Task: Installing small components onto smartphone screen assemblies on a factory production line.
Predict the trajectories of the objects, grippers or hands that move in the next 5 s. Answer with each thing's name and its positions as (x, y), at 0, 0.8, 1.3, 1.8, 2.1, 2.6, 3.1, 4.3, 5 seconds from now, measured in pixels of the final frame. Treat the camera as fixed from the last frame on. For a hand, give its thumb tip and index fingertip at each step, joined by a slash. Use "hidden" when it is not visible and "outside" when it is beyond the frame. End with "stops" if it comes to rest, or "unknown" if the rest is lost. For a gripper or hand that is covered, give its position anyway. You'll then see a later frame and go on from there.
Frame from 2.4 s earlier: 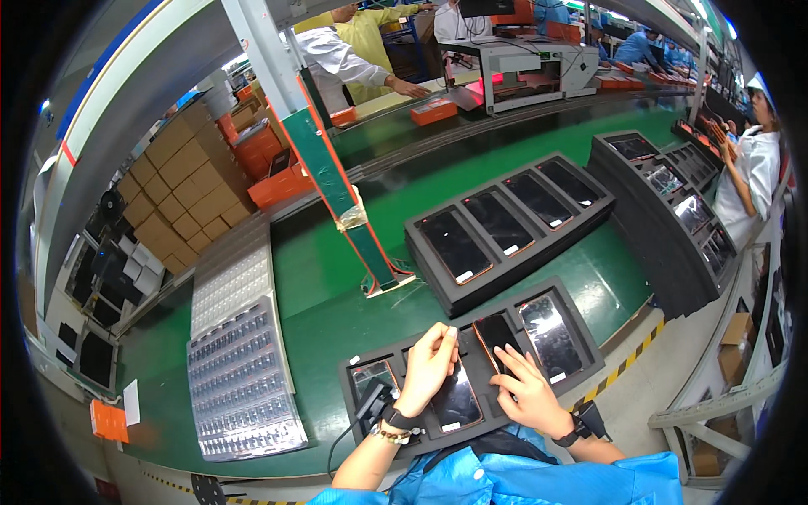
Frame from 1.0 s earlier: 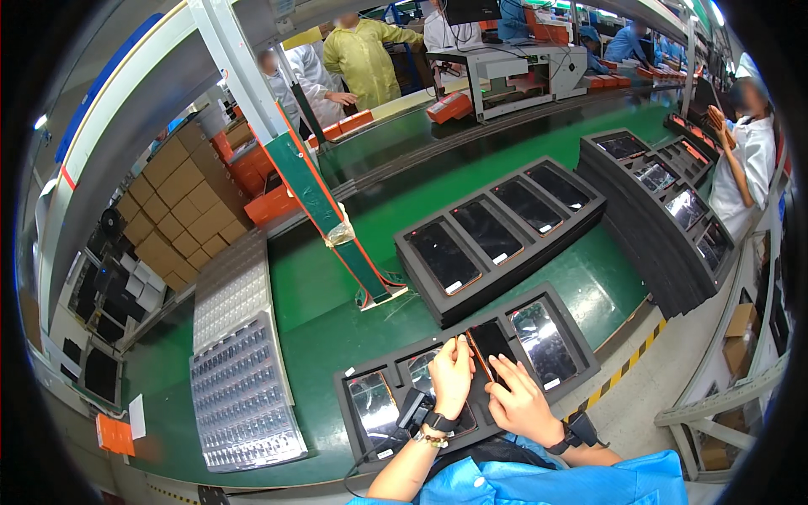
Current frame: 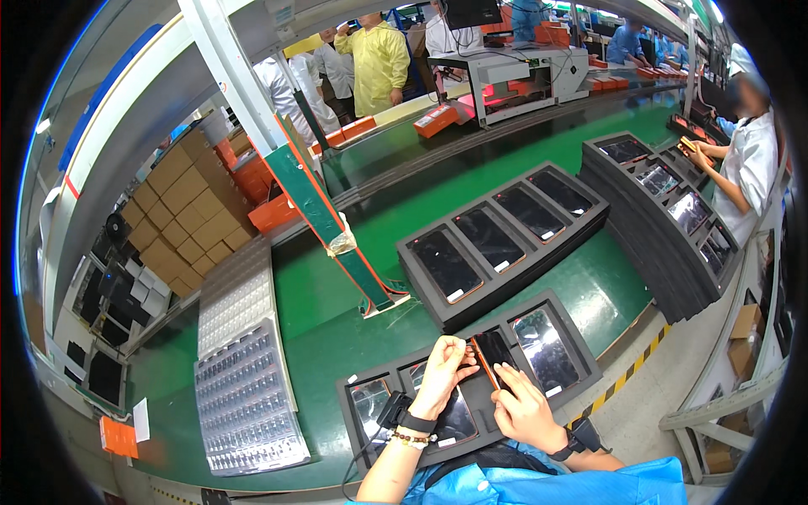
orange-edged smartphone: (545, 350) (545, 350) (545, 350) (545, 350) (545, 350) (541, 344) (540, 342) (559, 335) (562, 337)
small SIM card tray: hidden hidden hidden hidden hidden hidden (402, 353) (531, 313) (532, 318)
left hand: (463, 345)/(464, 345) (473, 345)/(472, 343) (474, 342)/(477, 328) (251, 363)/(251, 364) (244, 357)/(237, 362) (241, 360)/(236, 364) (401, 357)/(397, 357) (529, 311)/(530, 327) (529, 309)/(530, 319)
right hand: (499, 405)/(497, 398) (499, 406)/(496, 399) (498, 406)/(496, 400) (528, 388)/(522, 380) (560, 368)/(571, 335) (558, 364)/(565, 330) (550, 365)/(557, 338) (559, 357)/(561, 343) (558, 360)/(559, 346)

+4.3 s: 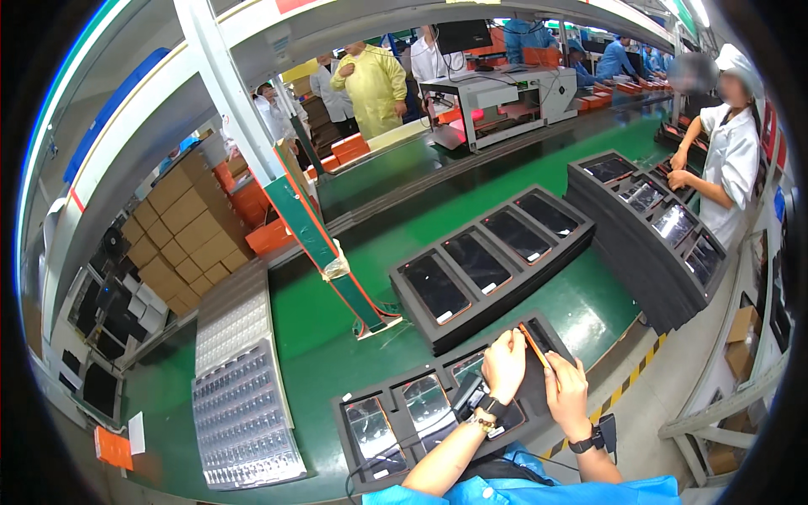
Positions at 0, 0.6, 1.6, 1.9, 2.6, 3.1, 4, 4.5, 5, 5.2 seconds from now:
black foam tray of phones: (452, 398) (452, 398) (452, 398) (465, 399) (532, 370) (678, 192) (657, 200) (651, 195) stops
black foam tray of phones: (497, 250) (497, 250) (497, 250) (497, 250) (497, 250) (497, 250) (497, 250) (497, 250) (500, 246) (492, 307)
orange-edged smartphone: (540, 350) (539, 352) (535, 364) (715, 247) stops
left hand: (516, 330)/(518, 344) (517, 327)/(519, 337) (453, 467)/(450, 438) (417, 483)/(418, 465) (433, 449)/(438, 463) (453, 443)/(445, 428) (444, 446)/(434, 423) (443, 447)/(434, 425) (439, 443)/(427, 421) (434, 452)/(414, 437)
right hand: (548, 372)/(549, 359) (546, 375)/(547, 361) (537, 389)/(540, 368) (555, 373)/(568, 359) (639, 414)/(636, 380) (731, 274)/(727, 273) (718, 254)/(713, 255) (603, 262)/(600, 233) (516, 299)/(505, 286) (493, 368)/(481, 359)

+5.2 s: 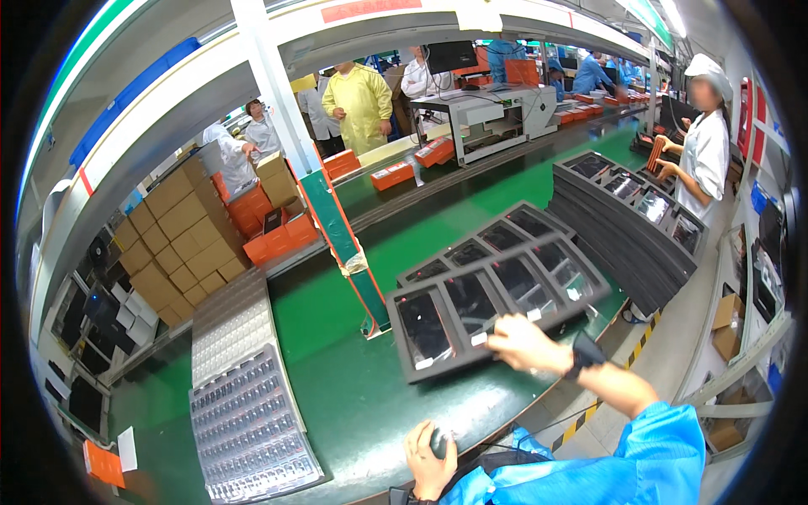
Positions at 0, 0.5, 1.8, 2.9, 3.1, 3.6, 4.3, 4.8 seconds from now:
black foam tray of phones: (499, 297) (483, 377) stops
orange-edged smartphone: (424, 328) (424, 328) (412, 411) (416, 409) stops
small SIM card tray: hidden hidden (246, 366) (362, 401) (377, 393) (389, 392) (396, 388) (399, 391)
left hand: (454, 441)/(434, 426) (433, 467)/(428, 459) (246, 372)/(243, 371) (366, 407)/(367, 402) (374, 403)/(371, 393) (382, 394)/(384, 391) (395, 388)/(394, 389) (398, 388)/(393, 378)
right hand: (504, 354)/(492, 345) (502, 441)/(487, 436) (432, 477)/(427, 463) (434, 461)/(430, 456) stops

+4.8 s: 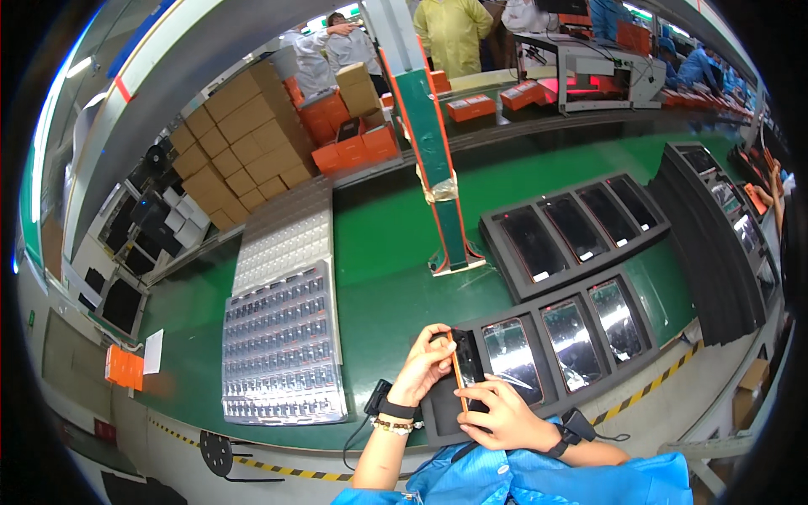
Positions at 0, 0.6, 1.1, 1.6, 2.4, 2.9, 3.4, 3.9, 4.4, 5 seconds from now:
orange-edged smartphone: (467, 369) (463, 386) stops
small SIM card tray: hidden hidden hidden hidden hidden (418, 346) (493, 343) (492, 339) (498, 338) (505, 334)
left hand: (453, 343)/(449, 330) (353, 368)/(352, 362) (261, 321)/(261, 317) (274, 307)/(267, 310) (265, 295)/(261, 293) (408, 357)/(418, 345) (490, 347)/(491, 338) (489, 338)/(486, 336) (496, 332)/(494, 331) (503, 329)/(501, 323)
right hand: (466, 431)/(463, 422) (490, 410)/(483, 386) (517, 420)/(518, 380) (528, 423)/(515, 397) (523, 415)/(528, 402) (516, 414)/(520, 399) (523, 407)/(520, 398) stops

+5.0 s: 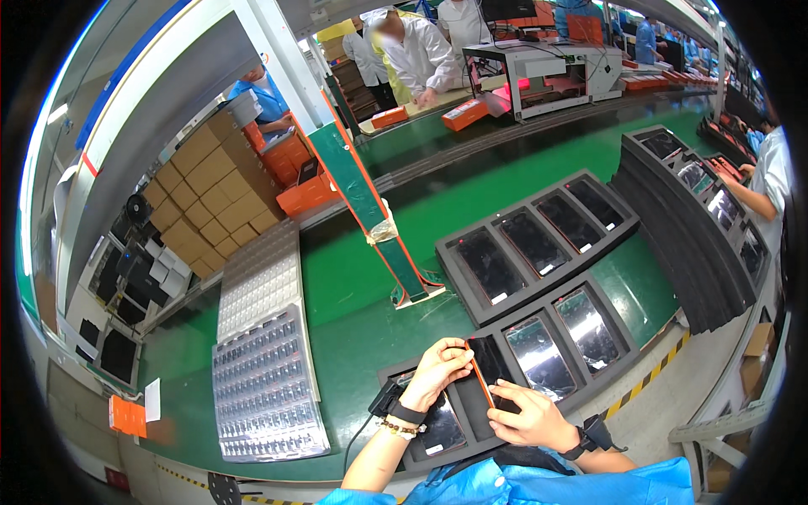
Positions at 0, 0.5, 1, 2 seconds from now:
orange-edged smartphone: (539, 360) (539, 360) (537, 350) (547, 342)
left hand: (468, 352)/(467, 345) (425, 371)/(426, 360) (243, 360)/(240, 358) (263, 332)/(264, 334)
right hand: (493, 424)/(491, 414) (496, 421)/(495, 406) (547, 398)/(538, 375) (563, 378)/(548, 365)

